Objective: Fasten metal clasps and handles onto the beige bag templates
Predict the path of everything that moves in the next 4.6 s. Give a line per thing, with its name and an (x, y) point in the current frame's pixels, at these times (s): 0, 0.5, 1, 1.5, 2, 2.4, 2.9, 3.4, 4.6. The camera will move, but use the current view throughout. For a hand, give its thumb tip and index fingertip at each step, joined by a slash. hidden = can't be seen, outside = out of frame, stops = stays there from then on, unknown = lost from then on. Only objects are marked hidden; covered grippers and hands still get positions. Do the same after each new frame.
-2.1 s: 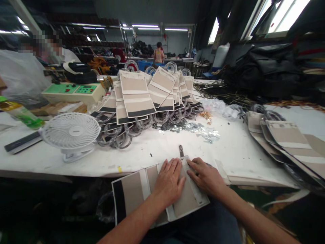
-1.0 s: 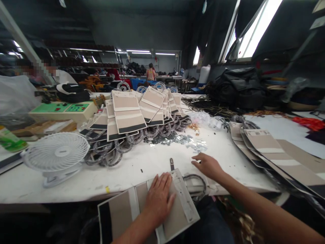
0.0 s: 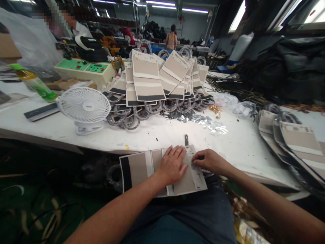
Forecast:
small silver backing plate: hidden hidden hidden (211, 133) (190, 150) (188, 149) (187, 150) (187, 150) hidden
left hand: (187, 165)/(186, 150) (187, 165)/(187, 149) (185, 164)/(187, 149) (186, 164)/(186, 149) (186, 165)/(186, 149) (185, 165)/(185, 149) (185, 153)/(188, 150) (186, 152)/(188, 151) (188, 147)/(182, 151)
right hand: (195, 162)/(192, 164) (195, 162)/(191, 162) (205, 141)/(203, 142) (214, 135)/(213, 136) (194, 149)/(192, 149) (192, 150)/(188, 151) (191, 150)/(187, 150) (196, 140)/(194, 141) (191, 132)/(191, 142)

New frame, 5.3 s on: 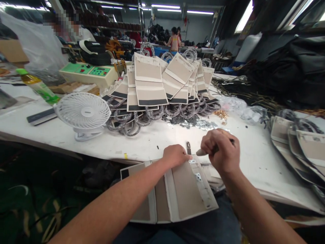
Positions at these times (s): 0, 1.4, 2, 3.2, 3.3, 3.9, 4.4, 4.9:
hand tool with wrapped handle: (204, 151) (199, 161) (198, 163) (212, 176) (211, 175) (200, 181) (196, 184) (211, 180)
left hand: (192, 158)/(185, 160) (189, 158)/(184, 161) (189, 157)/(185, 159) (201, 218)/(204, 184) (201, 218)/(203, 184) (199, 220)/(202, 185) (198, 218)/(202, 185) (199, 221)/(201, 187)
right hand: (204, 137)/(208, 150) (201, 145)/(206, 158) (198, 147)/(203, 158) (229, 158)/(229, 169) (229, 158)/(229, 168) (192, 163)/(199, 175) (189, 171)/(197, 183) (207, 165)/(212, 180)

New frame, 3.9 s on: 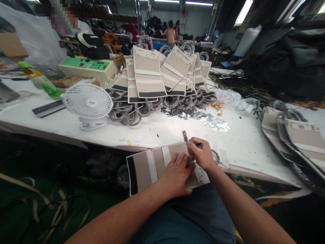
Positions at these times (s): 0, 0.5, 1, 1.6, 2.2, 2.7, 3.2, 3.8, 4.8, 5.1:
beige and burgundy bag panel with handles: (166, 171) (164, 171) (164, 171) (170, 179) (186, 182) (185, 164) (185, 149) (194, 162) (180, 178) (178, 187)
hand tool with wrapped handle: (193, 157) (190, 159) (203, 156) (253, 162) (251, 150) (230, 146) (229, 131) hidden (212, 150) hidden
left hand: (193, 192)/(196, 165) (192, 191)/(196, 164) (193, 192)/(195, 166) (134, 140)/(139, 126) (166, 144)/(160, 127) (170, 122)/(166, 110) (158, 101)/(161, 100) (155, 76)/(185, 112) (191, 158)/(186, 158) (192, 166)/(193, 162)
right hand: (187, 143)/(193, 153) (184, 150)/(191, 159) (199, 144)/(203, 156) (234, 153)/(227, 143) (237, 134)/(225, 124) (231, 119)/(218, 119) (230, 105)/(217, 106) (235, 103)/(218, 116) (197, 144)/(196, 144) (190, 154)/(200, 159)

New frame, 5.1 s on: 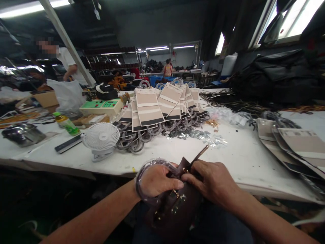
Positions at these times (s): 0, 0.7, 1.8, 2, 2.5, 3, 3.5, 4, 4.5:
beige and burgundy bag panel with handles: (177, 207) (183, 209) (186, 214) (182, 211) (177, 199) (180, 196) (186, 182) (188, 182) (185, 174)
hand tool with wrapped handle: hidden hidden hidden hidden (223, 206) (220, 205) (222, 199) (222, 195) (220, 184)
left hand: (185, 185)/(187, 182) (189, 189)/(192, 189) (195, 189)/(198, 191) (191, 186)/(193, 187) (188, 182)/(190, 178) (181, 157)/(183, 158) (174, 163)/(164, 146) (169, 156)/(167, 148) (163, 152)/(165, 149)
right hand: (185, 174)/(195, 178) (192, 178)/(201, 191) (196, 177)/(199, 191) (192, 176)/(197, 191) (203, 164)/(211, 190) (206, 161)/(209, 185) (212, 156)/(215, 177) (212, 156)/(217, 177) (203, 175)/(206, 178)

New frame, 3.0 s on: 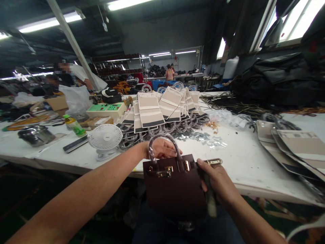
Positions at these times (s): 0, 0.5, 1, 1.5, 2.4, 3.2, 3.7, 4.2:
beige and burgundy bag panel with handles: (174, 190) (182, 179) (183, 178) (180, 171) (241, 182) (212, 197) (215, 192) (214, 190)
small silver backing plate: hidden hidden hidden hidden (201, 157) (186, 181) (188, 176) hidden
hand tool with wrapped handle: (211, 199) (214, 195) (215, 192) (213, 181) (271, 138) (198, 157) (193, 168) (189, 166)
left hand: (176, 154)/(179, 156) (171, 160)/(163, 146) (166, 154)/(165, 148) (160, 150)/(163, 148) (182, 165)/(178, 136) (184, 182)/(187, 184) (187, 177)/(188, 179) (187, 177)/(187, 180)
right hand: (200, 158)/(203, 181) (207, 155)/(209, 174) (207, 155)/(212, 174) (197, 172)/(201, 176) (237, 151)/(232, 139) (192, 160)/(192, 159) (206, 151)/(206, 162) (181, 159)/(186, 171)

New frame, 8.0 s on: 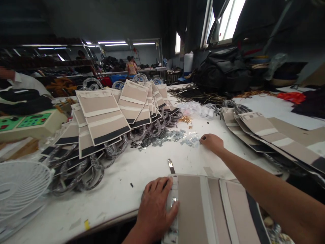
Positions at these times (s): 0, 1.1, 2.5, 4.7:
beige and burgundy bag panel with handles: (211, 213) (209, 223) (208, 225) (222, 220)
hand tool with wrapped handle: hidden (194, 177) (194, 186) hidden
small silver backing plate: (201, 141) (180, 183) (174, 185) hidden
left hand: (174, 202)/(173, 180) (180, 206)/(174, 182) (179, 207)/(173, 183) unknown
right hand: (202, 141)/(202, 141) (181, 183)/(183, 181) (174, 187)/(177, 186) (181, 185)/(177, 183)

